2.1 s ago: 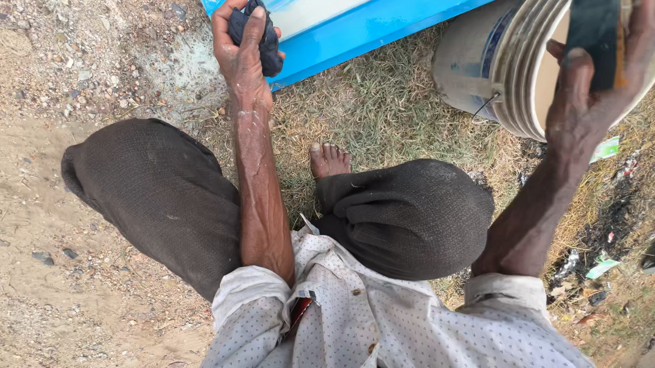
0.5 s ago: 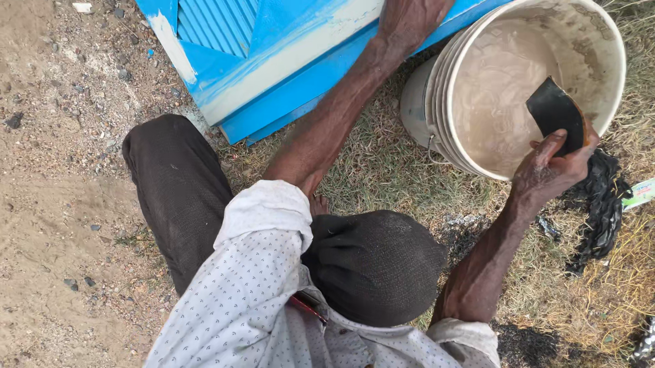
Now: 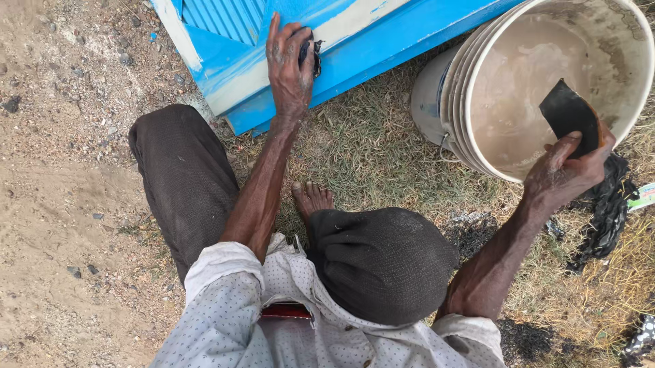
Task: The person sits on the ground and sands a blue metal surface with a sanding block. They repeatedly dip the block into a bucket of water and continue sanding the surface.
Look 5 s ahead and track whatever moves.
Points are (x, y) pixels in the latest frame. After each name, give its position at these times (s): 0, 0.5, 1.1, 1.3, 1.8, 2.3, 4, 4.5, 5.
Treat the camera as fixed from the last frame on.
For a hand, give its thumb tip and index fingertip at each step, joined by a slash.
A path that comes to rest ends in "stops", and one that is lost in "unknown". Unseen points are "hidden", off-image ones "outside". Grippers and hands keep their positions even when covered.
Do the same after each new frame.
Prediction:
black sanding block: (571, 118) (568, 133) (581, 118) (581, 115) (563, 110) (544, 107) (377, 24) hidden hidden
dark cloth rag: (310, 56) (256, 81) (209, 102) (210, 103) (311, 111) hidden hidden hidden hidden
left hand: (317, 43)/(314, 29) (391, 12)/outside (213, 98)/(207, 93) (213, 98)/(198, 88) (313, 109)/(279, 67) (296, 106)/(260, 70) (295, 113)/(253, 76) stops
right hand: (582, 132)/(589, 119) (579, 150)/(583, 134) (592, 144)/(588, 145) (598, 143)/(592, 144) (574, 138)/(585, 125) (533, 119)/(559, 93) (372, 22)/outside (386, 21)/(395, 5) (391, 31)/outside

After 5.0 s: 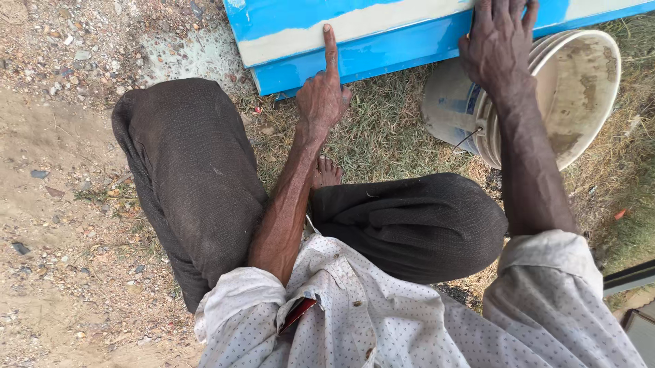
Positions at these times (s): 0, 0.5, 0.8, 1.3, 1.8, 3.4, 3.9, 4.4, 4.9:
dark cloth rag: hidden hidden hidden hidden (333, 83) (328, 51) (327, 57) stops
left hand: (346, 81)/(325, 27) (349, 80)/(329, 28) (350, 81)/(331, 28) (349, 83)/(331, 32) (331, 49)/(333, 49) (339, 45)/(329, 38) (342, 53)/(332, 45) stops
right hand: (483, 24)/outside (476, 31)/(488, 2) (394, 37)/outside (416, 36)/outside (456, 22)/outside (418, 25)/(438, 1) (420, 22)/outside (430, 20)/(447, 4) (433, 19)/outside

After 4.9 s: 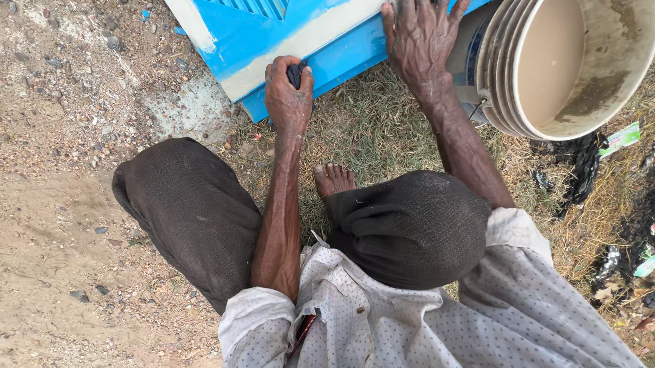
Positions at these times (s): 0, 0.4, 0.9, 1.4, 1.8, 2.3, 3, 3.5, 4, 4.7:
black sanding block: hidden hidden hidden hidden hidden (373, 26) hidden hidden hidden (277, 65)
dark cloth rag: (295, 75) (292, 74) (295, 71) (295, 72) (298, 74) (295, 71) (214, 92) (210, 100) (218, 106) (208, 113)
left hand: (307, 67)/(297, 61) (307, 67)/(295, 62) (305, 68)/(294, 63) (308, 67)/(296, 64) (309, 69)/(298, 64) (311, 68)/(301, 64) (215, 75)/(206, 73) (204, 82)/(205, 86) (192, 98)/(203, 104) (186, 112)/(185, 108)
right hand: (389, 12)/outside (386, 17)/outside (391, 17)/outside (379, 27)/outside (377, 23)/outside (380, 34)/outside (330, 53)/(326, 16) (325, 49)/(316, 18) (320, 21)/outside (268, 70)/(261, 28)

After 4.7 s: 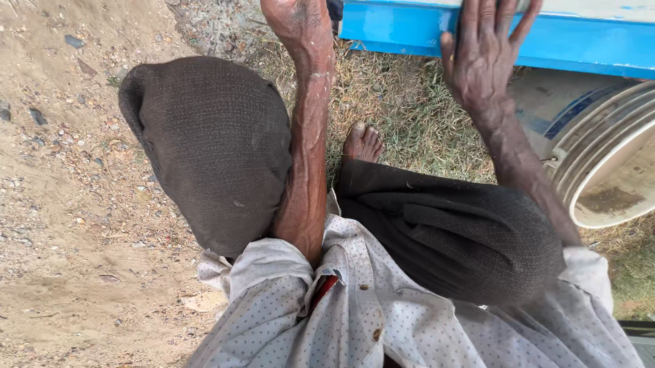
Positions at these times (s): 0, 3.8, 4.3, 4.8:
black sanding block: (458, 22) hidden hidden (517, 166)
dark cloth rag: (335, 10) hidden outside outside
right hand: (450, 22)/outside (512, 148)/(527, 121) (487, 159)/(492, 132) (531, 173)/(527, 143)

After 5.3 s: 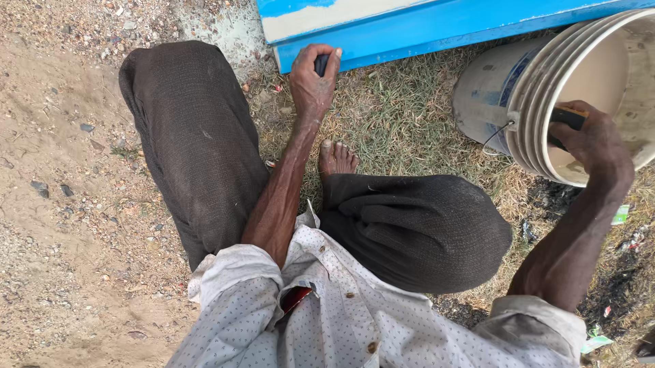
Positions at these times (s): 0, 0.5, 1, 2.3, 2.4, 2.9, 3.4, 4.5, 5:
black sanding block: (566, 123) (572, 128) (589, 126) (580, 125) (602, 116) hidden hidden hidden hidden
dark cloth rag: (321, 64) (385, 53) hidden hidden hidden hidden hidden (377, 80) (373, 82)
left hand: (336, 54)/(328, 55) (398, 51)/outside (388, 58)/outside (410, 76)/(407, 5) (406, 81)/(398, 13) (394, 81)/(384, 37) (390, 81)/(382, 35) (387, 79)/(383, 34) (387, 81)/(379, 38)
right hand: (550, 130)/(556, 113) (576, 144)/(581, 133) (580, 138)/(606, 131) (572, 127)/(597, 121) (597, 128)/(627, 116) (502, 35)/outside unknown

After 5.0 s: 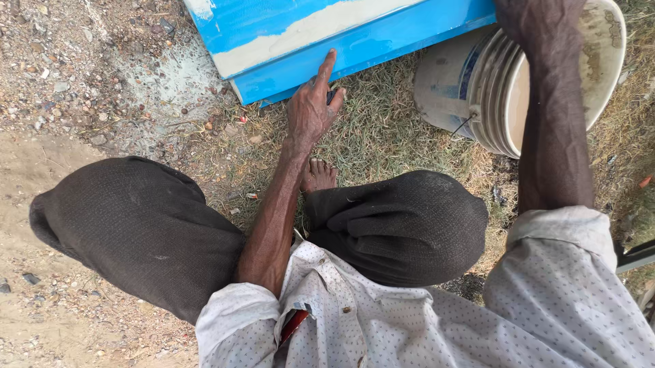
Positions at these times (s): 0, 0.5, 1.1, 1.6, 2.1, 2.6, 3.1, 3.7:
dark cloth rag: (331, 97) (332, 95) hidden hidden hidden hidden hidden (316, 114)
left hand: (344, 94)/(329, 55) (343, 90)/(326, 53) (344, 88)/(328, 53) (345, 90)/(328, 52) (348, 92)/(331, 54) (348, 89)/(331, 52) (348, 89)/(330, 53) (321, 97)/(301, 83)
right hand: (477, 3)/outside outside (468, 11)/outside (381, 24)/outside (404, 13)/outside (402, 22)/(418, 0) unknown

